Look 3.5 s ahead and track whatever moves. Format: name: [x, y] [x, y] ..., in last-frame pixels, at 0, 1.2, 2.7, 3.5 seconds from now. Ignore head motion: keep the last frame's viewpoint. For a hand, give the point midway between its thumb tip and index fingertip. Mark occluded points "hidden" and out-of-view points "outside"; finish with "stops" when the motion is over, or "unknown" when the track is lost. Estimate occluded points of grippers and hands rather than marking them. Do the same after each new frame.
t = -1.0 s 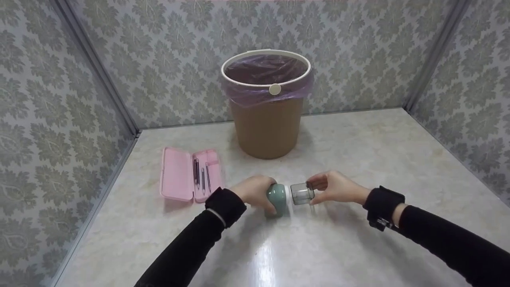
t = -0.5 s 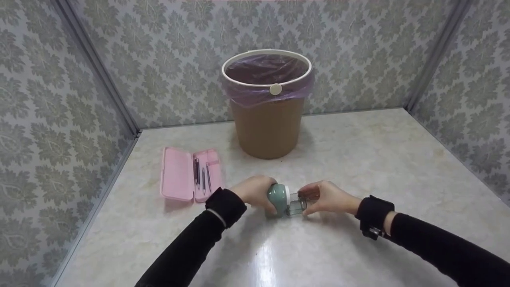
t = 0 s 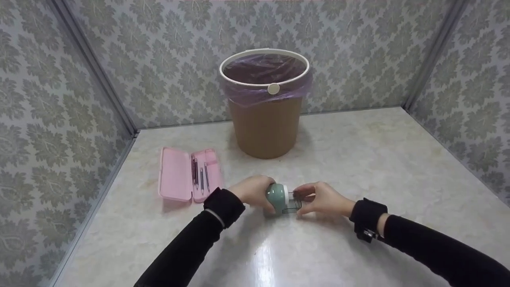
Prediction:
green pencil sharpener: [277, 198] [277, 197] [286, 186] [352, 150]
left hand: [270, 200] [269, 202] [260, 183] [240, 169]
right hand: [290, 202] [274, 205] [288, 192] [349, 159]

